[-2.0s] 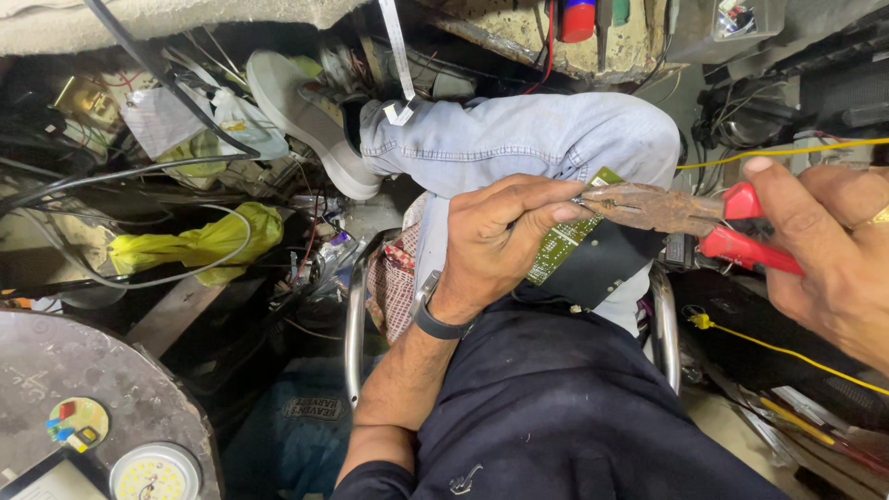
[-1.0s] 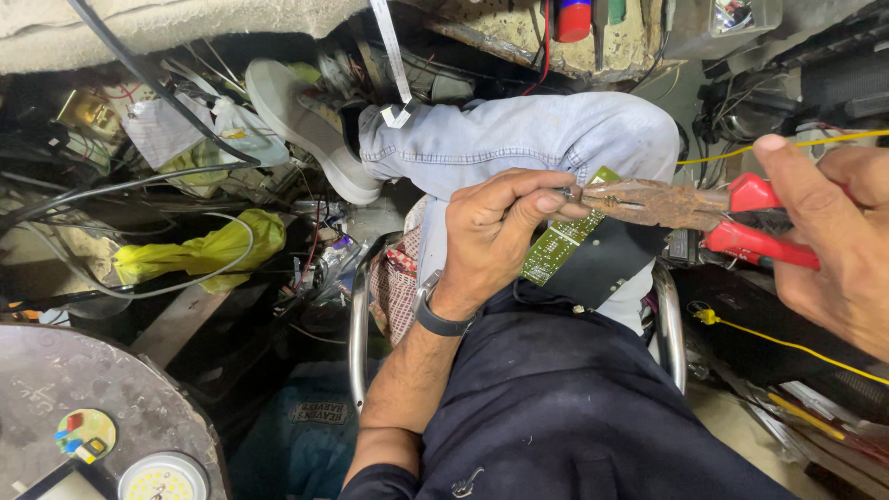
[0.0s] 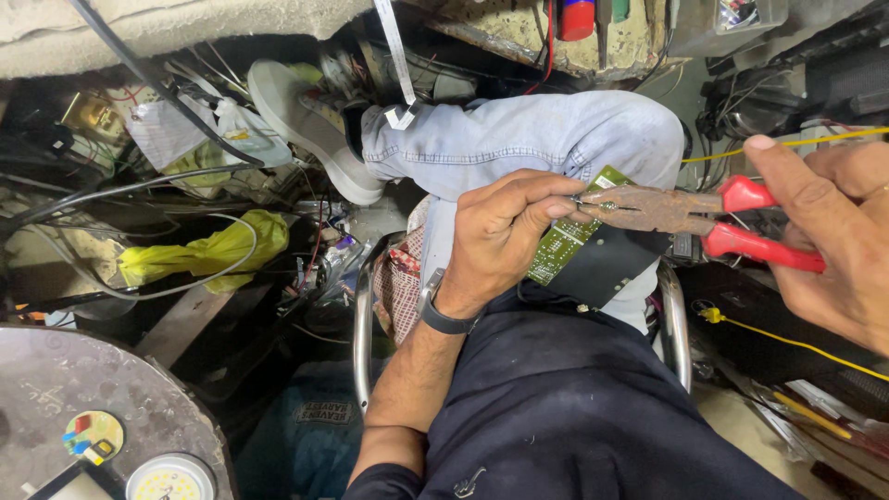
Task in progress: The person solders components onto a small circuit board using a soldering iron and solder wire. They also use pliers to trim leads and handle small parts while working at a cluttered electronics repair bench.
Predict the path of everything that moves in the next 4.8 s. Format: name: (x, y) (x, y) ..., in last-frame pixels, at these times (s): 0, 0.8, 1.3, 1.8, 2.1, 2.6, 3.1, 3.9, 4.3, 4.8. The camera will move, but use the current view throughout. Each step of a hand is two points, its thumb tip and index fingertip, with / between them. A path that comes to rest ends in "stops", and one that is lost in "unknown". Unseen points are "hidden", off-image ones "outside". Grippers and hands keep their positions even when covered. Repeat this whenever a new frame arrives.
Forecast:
red-handled pliers: (700, 214) (686, 232) (761, 191) (694, 229) (688, 230) (691, 228) (684, 233) (735, 51) (719, 56) (715, 41)
small black electronic component: (574, 200) (580, 208) (562, 175) (576, 189) (579, 196) (580, 200) (578, 198) (624, 165) hidden hidden
left hand: (565, 197)/(575, 184) (566, 204)/(579, 193) (558, 186)/(563, 164) (567, 199)/(569, 177) (574, 206)/(576, 183) (574, 207)/(577, 186) (567, 205)/(569, 186) (624, 150)/(626, 120) outside outside
right hand: (789, 221)/(758, 140) (795, 274)/(757, 170) (785, 240)/(809, 145) (752, 246)/(748, 187) (745, 242)/(735, 185) (766, 240)/(732, 174) (752, 242)/(736, 182) (763, 54)/outside (767, 52)/outside (813, 163)/(888, 138)

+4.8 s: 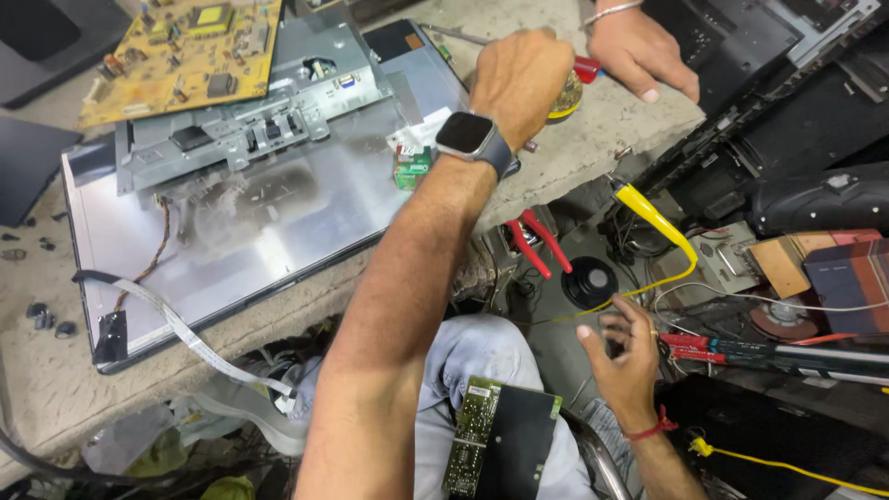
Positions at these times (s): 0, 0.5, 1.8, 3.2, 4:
small black electronic component: hidden hidden (456, 342) (458, 352) (460, 368)
yellow soldering iron: (633, 200) (633, 200) (588, 332) (566, 345) (656, 241)
left hand: (549, 75)/(550, 70) (559, 65)/(563, 61) (448, 353)/(452, 336) (449, 361)/(456, 346) (451, 374)/(456, 359)
right hand: (581, 330)/(615, 299) (591, 318)/(612, 293) (603, 345)/(585, 350) (574, 359)/(564, 358) (667, 261)/(659, 255)

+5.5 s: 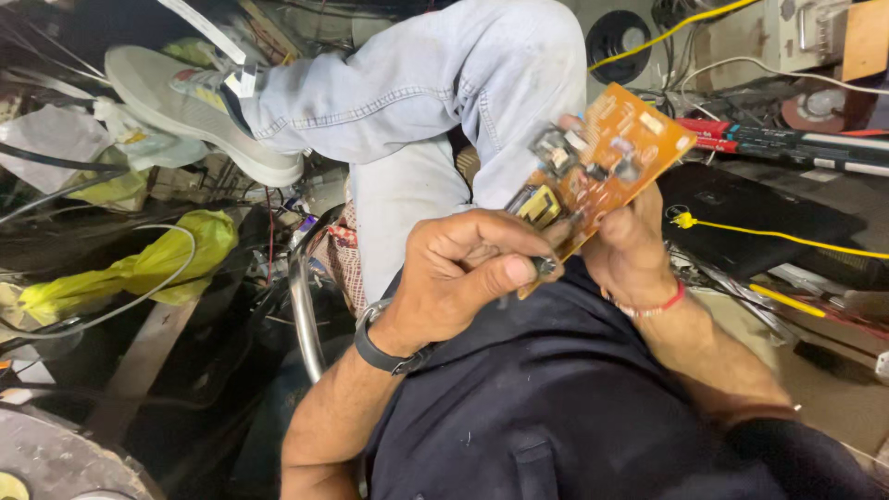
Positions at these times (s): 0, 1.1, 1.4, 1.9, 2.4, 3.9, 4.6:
small black electronic component: (545, 265) (554, 197) (554, 197) (554, 198) hidden hidden hidden
green and orange circuit board: (597, 174) (577, 178) (579, 176) (573, 177) (577, 178) (598, 161) (588, 148)
left hand: (515, 260)/(529, 242) (544, 211)/(543, 185) (543, 207)/(544, 182) (545, 207)/(541, 186) (549, 220)/(546, 194) (551, 244)/(536, 188) (530, 218)/(514, 168)
right hand: (617, 220)/(604, 117) (636, 207)/(546, 135) (628, 202)/(542, 142) (613, 207)/(535, 145) (609, 222)/(540, 140) (576, 242)/(608, 97) (536, 229)/(638, 101)

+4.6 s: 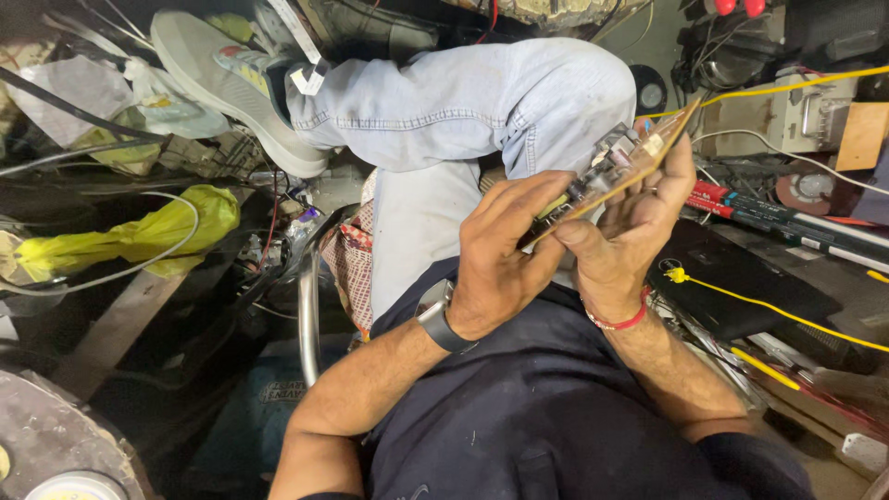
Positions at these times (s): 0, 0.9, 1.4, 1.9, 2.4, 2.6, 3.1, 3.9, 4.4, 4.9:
green and orange circuit board: (615, 174) (579, 150) (583, 144) (583, 145) (583, 145) (584, 146) (582, 146) (582, 147) (582, 149) (592, 154)
yellow soldering iron: hidden hidden (687, 270) (671, 263) (656, 267) (654, 267) (652, 267) (654, 267) (698, 260) (717, 261)
left hand: (560, 227)/(558, 176) (549, 179)/(545, 155) (553, 179)/(549, 157) (553, 179)/(548, 155) (552, 180)/(547, 156) (552, 180)/(549, 155) (553, 180)/(549, 155) (554, 178)/(553, 160) (554, 181)/(549, 160) (557, 193)/(548, 159)
right hand: (569, 236)/(671, 137) outside (698, 302)/(723, 273) (669, 281)/(694, 262) (653, 288)/(676, 273) (648, 288)/(673, 276) (648, 288)/(673, 278) (647, 287)/(672, 277) (695, 283)/(725, 272) (739, 284)/(746, 266)

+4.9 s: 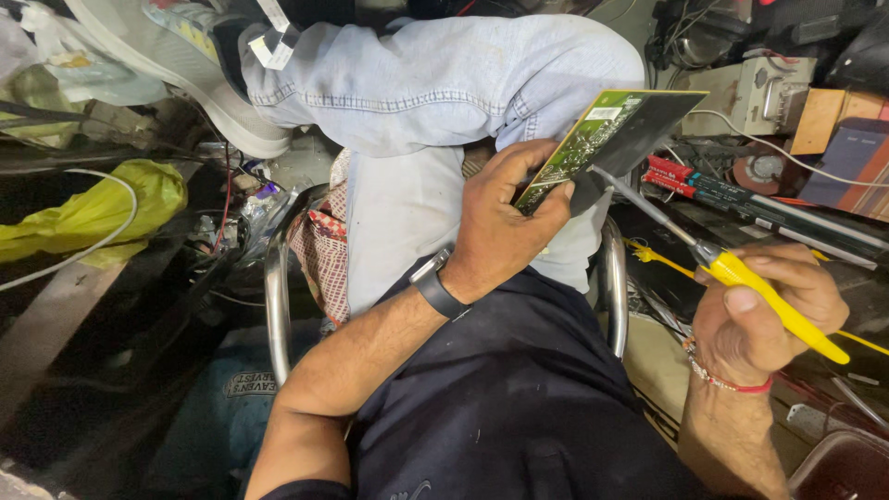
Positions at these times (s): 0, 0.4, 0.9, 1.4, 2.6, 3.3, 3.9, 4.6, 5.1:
green and orange circuit board: (604, 146) (603, 144) (599, 142) (594, 139) (649, 221) (580, 144) stops
yellow soldering iron: (722, 264) (707, 263) (697, 267) (665, 271) (848, 267) (691, 267) (658, 263) stops
left hand: (563, 187)/(556, 149) (564, 186)/(557, 147) (563, 184)/(557, 147) (559, 177)/(554, 150) (579, 237)/(611, 204) (547, 178)/(546, 149) stops
right hand: (746, 289)/(752, 270) (727, 286)/(735, 265) (701, 290)/(726, 269) (654, 291)/(687, 281) (877, 286)/(830, 264) (678, 280)/(719, 268) (647, 278)/(677, 268) stops

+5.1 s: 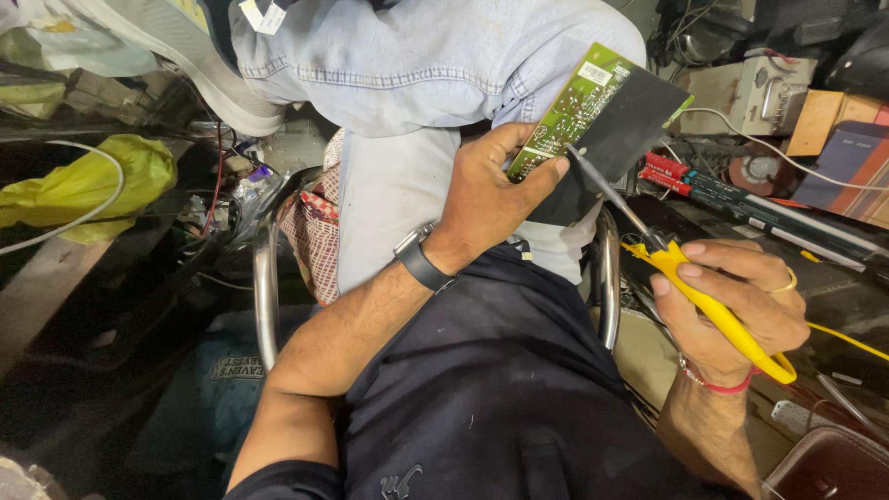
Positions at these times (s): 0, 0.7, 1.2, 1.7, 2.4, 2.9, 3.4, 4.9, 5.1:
yellow soldering iron: (668, 258) (683, 260) (674, 257) (681, 250) (672, 256) (674, 257) (681, 239) (671, 256) (672, 255)
right hand: (656, 275)/(687, 268) (666, 272)/(704, 264) (659, 269)/(694, 261) (673, 265)/(707, 249) (659, 273)/(694, 263) (661, 271)/(696, 258) (692, 264)/(702, 243) (658, 275)/(695, 260) (660, 275)/(694, 261)

